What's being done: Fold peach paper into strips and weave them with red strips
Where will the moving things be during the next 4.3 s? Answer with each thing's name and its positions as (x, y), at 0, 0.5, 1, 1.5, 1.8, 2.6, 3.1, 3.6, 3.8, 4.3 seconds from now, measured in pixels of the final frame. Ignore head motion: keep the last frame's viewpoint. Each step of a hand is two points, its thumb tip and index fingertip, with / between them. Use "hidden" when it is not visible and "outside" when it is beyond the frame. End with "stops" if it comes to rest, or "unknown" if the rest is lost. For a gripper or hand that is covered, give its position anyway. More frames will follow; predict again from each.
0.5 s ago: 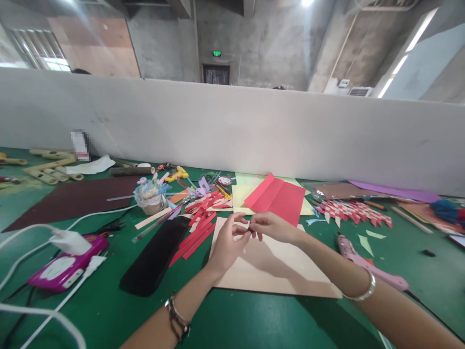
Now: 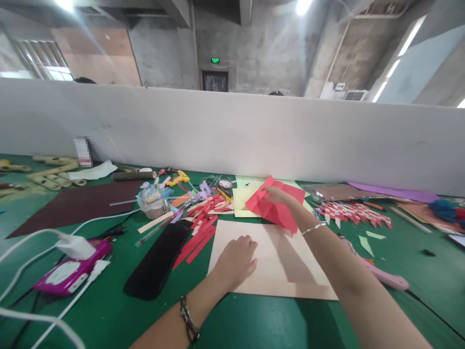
peach paper sheet: (269, 260) (269, 260) (266, 258) (266, 254) (264, 253) (275, 276) (279, 262) (258, 263) stops
yellow paper sheet: (244, 199) (244, 199) (258, 208) (262, 205) (274, 208) stops
left hand: (257, 260)/(256, 250) (268, 310)/(270, 283) (264, 296)/(268, 279) (267, 290)/(268, 277) (267, 284)/(266, 275) (260, 286)/(237, 297) (250, 263)/(261, 258) (245, 305)/(251, 300) (254, 307)/(253, 307) (252, 315)/(254, 302)

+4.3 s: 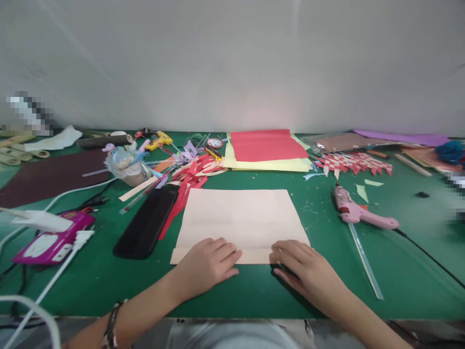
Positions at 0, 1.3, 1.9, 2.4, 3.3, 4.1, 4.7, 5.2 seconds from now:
peach paper sheet: (240, 225) (241, 223) (241, 224) (241, 221) (244, 222) (239, 217) (243, 220) (241, 243)
left hand: (240, 266)/(241, 255) (250, 307)/(265, 263) unknown
right hand: (278, 265)/(273, 262) (275, 244)/(276, 252) (275, 245)/(277, 253) (257, 255)/(262, 246) (331, 247)/(327, 238) (278, 245)/(281, 255) (290, 241)/(289, 251) (302, 235)/(294, 239)

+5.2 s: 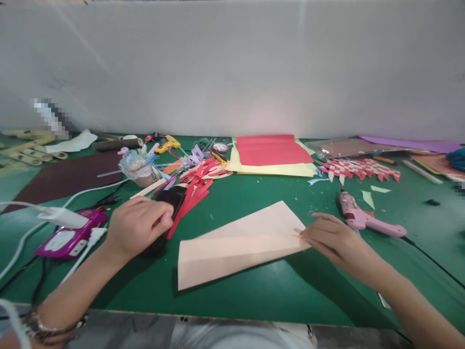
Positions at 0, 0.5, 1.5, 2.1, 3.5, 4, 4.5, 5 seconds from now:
peach paper sheet: (246, 244) (251, 221) (266, 211) (251, 214) (256, 213) stops
left hand: (172, 211)/(172, 221) (248, 245)/(235, 253) (218, 212)/(221, 213) (239, 248)/(247, 231) (234, 247)/(232, 253) (229, 244)/(225, 252) (227, 245)/(216, 252) (227, 244)/(213, 250)
right hand: (306, 238)/(298, 243) (270, 241)/(270, 249) (342, 219)/(346, 198) (284, 248)/(275, 233) (259, 251)/(256, 252) (253, 246)/(250, 248) (253, 239)/(257, 244) (253, 240)/(257, 244)

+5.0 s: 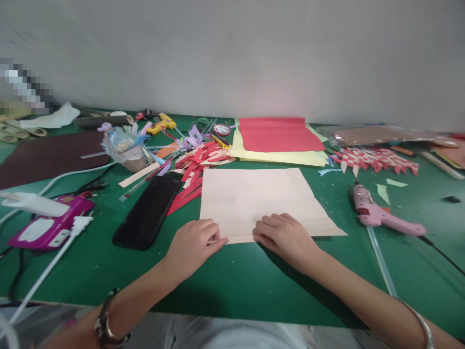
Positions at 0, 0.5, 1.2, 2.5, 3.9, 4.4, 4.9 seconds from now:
peach paper sheet: (261, 204) (261, 205) (261, 203) (253, 206) (248, 207) stops
left hand: (227, 238)/(212, 245) (215, 235)/(200, 243) (242, 290)/(250, 240) (222, 292)/(237, 243) (256, 302)/(249, 247) (259, 299)/(255, 248) (261, 308)/(258, 250)
right hand: (256, 234)/(260, 239) (257, 234)/(260, 240) (257, 234)/(261, 238) (305, 247)/(295, 249) (301, 243)/(310, 252) (309, 243)/(315, 251) (311, 245)/(316, 251)

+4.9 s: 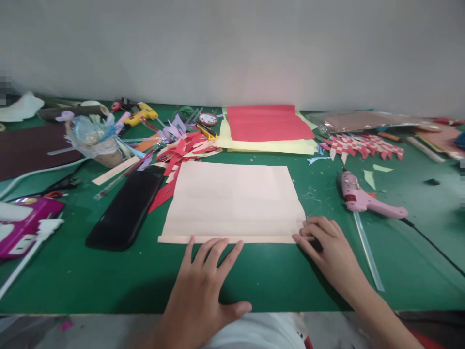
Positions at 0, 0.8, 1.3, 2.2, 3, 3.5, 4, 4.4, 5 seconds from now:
left hand: (246, 302)/(243, 244) (187, 291)/(188, 241) (218, 297)/(215, 244) (242, 297)/(230, 242) (205, 287)/(202, 238) (182, 288)/(182, 242) (188, 272)/(191, 246) (196, 243)/(199, 245) (197, 232)/(196, 240)
right hand: (298, 235)/(302, 240) (296, 237)/(302, 242) (298, 234)/(295, 233) (234, 284)/(230, 240) (283, 268)/(277, 233) (285, 269)/(279, 234) (259, 244)/(260, 231) (215, 241)/(215, 240) (212, 235)/(212, 236)

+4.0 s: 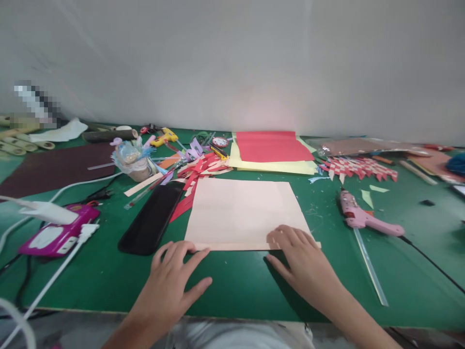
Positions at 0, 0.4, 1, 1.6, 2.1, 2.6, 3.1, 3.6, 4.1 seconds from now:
left hand: (208, 274)/(210, 252) (214, 248)/(216, 251) (216, 238)/(214, 246) (218, 238)/(212, 248) (218, 239)/(211, 248) (218, 238)/(210, 247) (218, 239)/(211, 247) (215, 237)/(208, 245) (231, 238)/(227, 242)
right hand: (270, 252)/(270, 241) (230, 247)/(230, 247) (227, 242)/(227, 244) (238, 240)/(239, 243) (272, 238)/(268, 242) (296, 238)/(293, 242) (308, 239)/(303, 242) (328, 234)/(329, 243) (277, 240)/(276, 242)

